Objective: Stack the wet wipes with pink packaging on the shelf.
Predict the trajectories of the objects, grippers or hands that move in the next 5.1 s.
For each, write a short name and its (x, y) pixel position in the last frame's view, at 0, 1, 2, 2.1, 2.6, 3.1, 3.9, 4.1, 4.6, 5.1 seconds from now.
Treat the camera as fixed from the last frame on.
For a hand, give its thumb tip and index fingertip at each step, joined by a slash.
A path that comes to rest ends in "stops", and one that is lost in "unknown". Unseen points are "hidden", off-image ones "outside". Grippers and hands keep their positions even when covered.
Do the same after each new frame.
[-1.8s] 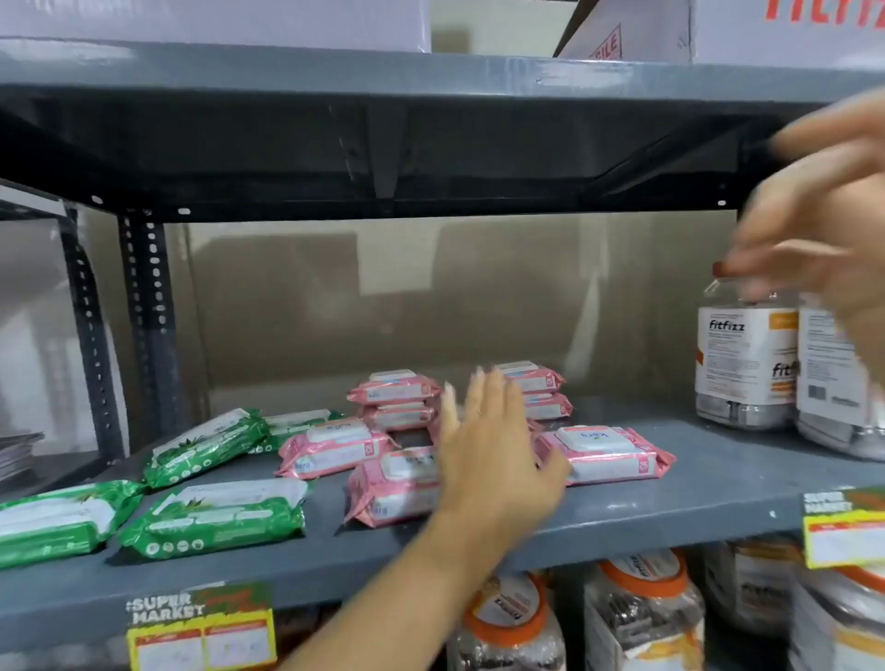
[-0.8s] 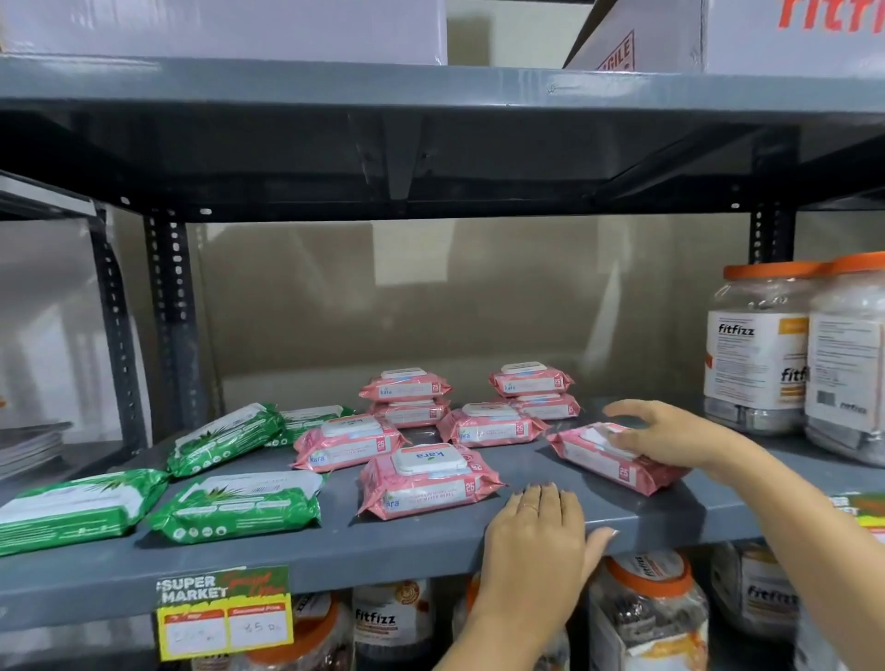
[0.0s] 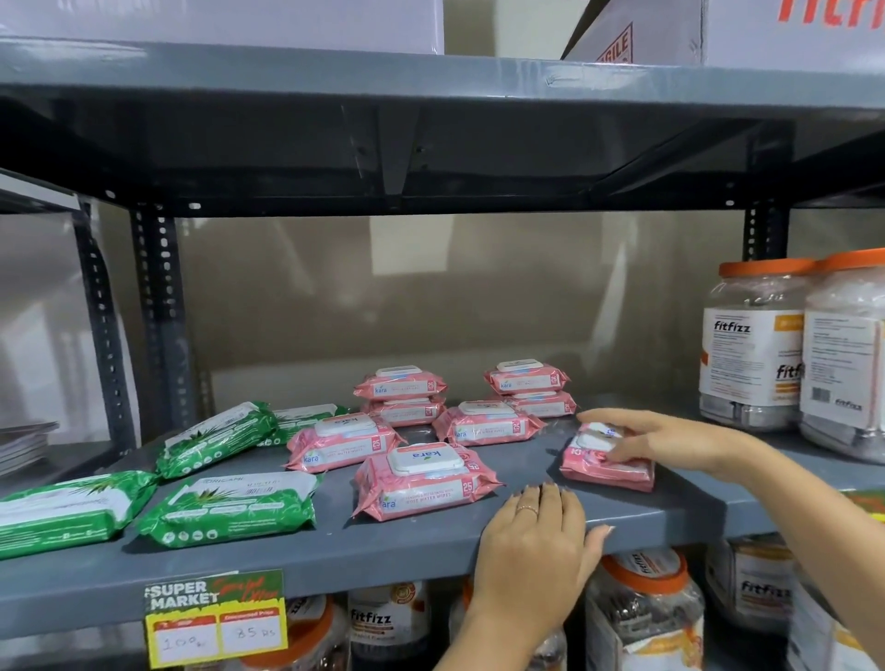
pink wet wipes pack: (610, 457) (593, 452) (589, 470) stops
pink wet wipes pack: (489, 423) (489, 423) (576, 406) (599, 420) (602, 424) (607, 422) (592, 422) (590, 423) (594, 421) (582, 436)
left hand: (598, 532)/(558, 513) (595, 528)/(560, 515) (595, 523)/(558, 502) (598, 522)/(558, 503) (598, 524)/(558, 502) (598, 524)/(558, 506) (599, 525)/(558, 506) (600, 522)/(557, 505) (598, 522)/(559, 504) (393, 561)/(363, 540)
right hand: (599, 453)/(573, 421) (543, 428)/(547, 387) (582, 412)/(534, 386) (603, 429)/(556, 397) (587, 418)/(558, 404) (577, 400)/(572, 399) (582, 398)/(582, 405) (600, 425)/(579, 401) (590, 428)/(578, 385) (440, 446)/(423, 402)

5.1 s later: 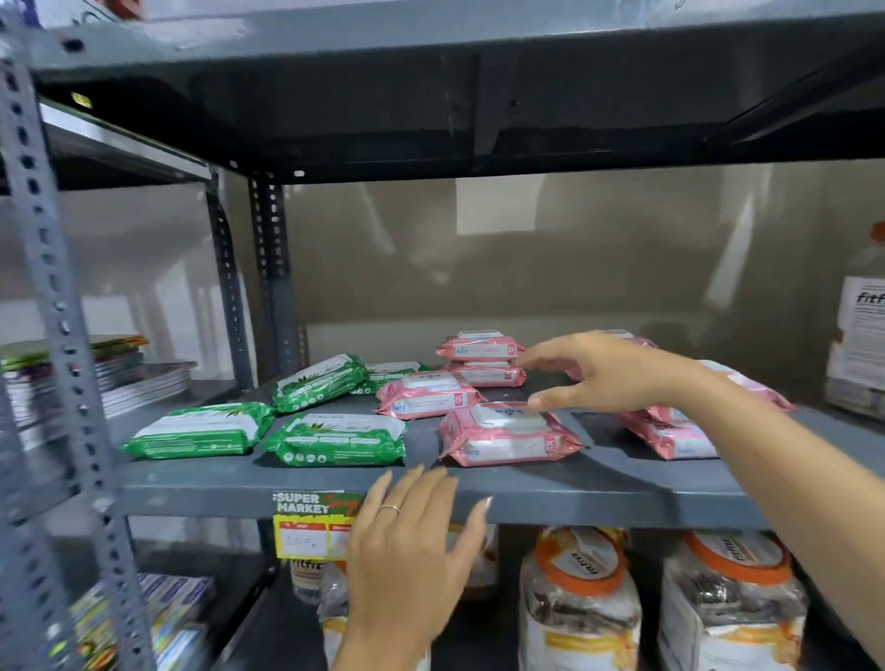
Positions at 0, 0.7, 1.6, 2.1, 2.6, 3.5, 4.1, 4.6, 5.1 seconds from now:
pink wet wipes pack: (507, 434) (527, 436) (534, 435) (533, 438) stops
pink wet wipes pack: (427, 396) (427, 396) (427, 396) (427, 396) (428, 396) (527, 404) (538, 403) (532, 408) (514, 400)
right hand: (526, 402)/(509, 361) (507, 422)/(494, 398) (505, 435)/(502, 398) (510, 460)/(492, 397) (418, 392)/(418, 359) (539, 430)/(506, 366) (517, 376)/(499, 368) (532, 397)/(498, 372) (513, 407)/(488, 368)

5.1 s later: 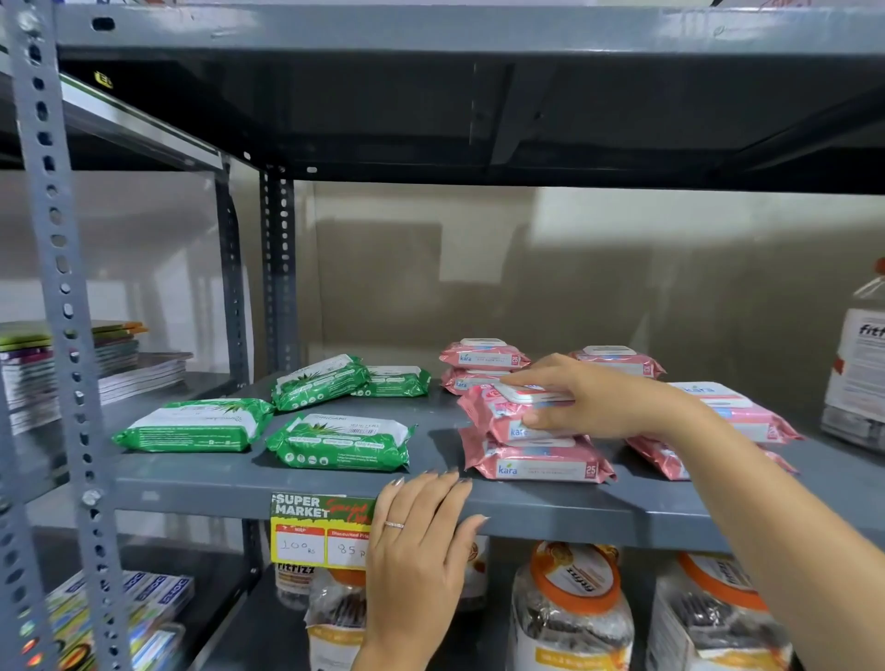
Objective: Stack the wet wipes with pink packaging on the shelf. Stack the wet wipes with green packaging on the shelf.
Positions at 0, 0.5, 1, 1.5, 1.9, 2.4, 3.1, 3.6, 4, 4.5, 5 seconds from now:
green wet wipes pack: (194, 426) (194, 426) (194, 426) (194, 425) (279, 367) (321, 420) (326, 418) (314, 419) (304, 415) stops
left hand: (475, 512)/(463, 481) (477, 520)/(458, 481) (255, 552)/(240, 458) (235, 585)/(236, 474) (238, 591)/(242, 485) (242, 578)/(238, 483) (256, 585)/(242, 485) (259, 585)/(243, 485) (265, 584)/(244, 485) (262, 581)/(244, 485) (276, 572)/(244, 483)
right hand: (523, 419)/(497, 377) (504, 419)/(500, 362) (221, 407)/(227, 376) (151, 441)/(197, 395) (244, 376)/(285, 342) (288, 403)/(319, 352) (295, 401)/(313, 399) (328, 395)/(329, 387) (313, 422)/(313, 386) (305, 425)/(311, 387) (298, 424)/(311, 387)

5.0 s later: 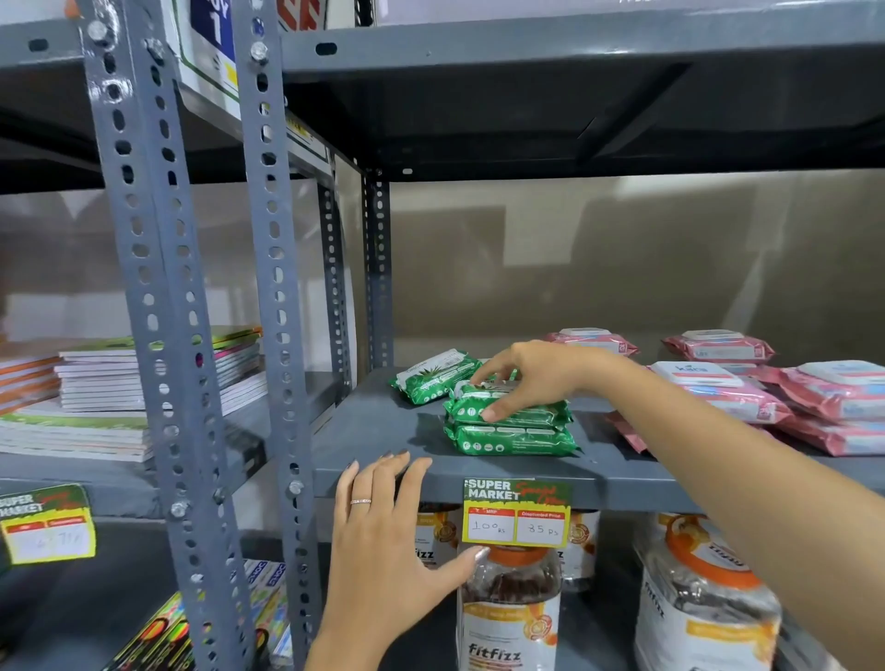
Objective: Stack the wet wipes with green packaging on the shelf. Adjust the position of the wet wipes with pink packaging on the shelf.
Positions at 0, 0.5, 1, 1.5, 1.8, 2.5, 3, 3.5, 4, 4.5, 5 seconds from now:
pink wet wipes pack: (650, 434) (650, 434) (650, 434) (650, 434) (650, 434) (650, 434) (650, 434) (650, 434) (679, 434) (674, 436) (695, 437)
pink wet wipes pack: (708, 393) (708, 393) (708, 393) (708, 393) (708, 393) (708, 393) (708, 393) (708, 393) (684, 392) (679, 392) (691, 392)
green wet wipes pack: (437, 376) (437, 376) (444, 360) (491, 348) (488, 354) stops
left hand: (482, 549)/(427, 471) (471, 488)/(437, 463) (470, 482)/(436, 459) (474, 481)/(442, 457) (474, 482)/(445, 457) (471, 487)/(436, 456) (470, 489)/(433, 458) (481, 486)/(455, 449) (662, 580)/(633, 491) (656, 570)/(635, 484) (651, 556)/(630, 478)
right hand: (479, 414)/(466, 380) (454, 375)/(436, 336) (454, 378)/(428, 348) (489, 364)/(475, 334) (485, 368)/(469, 344) (480, 473)/(445, 370) (487, 437)/(452, 391) (646, 377)/(650, 321) (647, 417)/(672, 367) (656, 410)/(670, 372) (834, 373)/outside

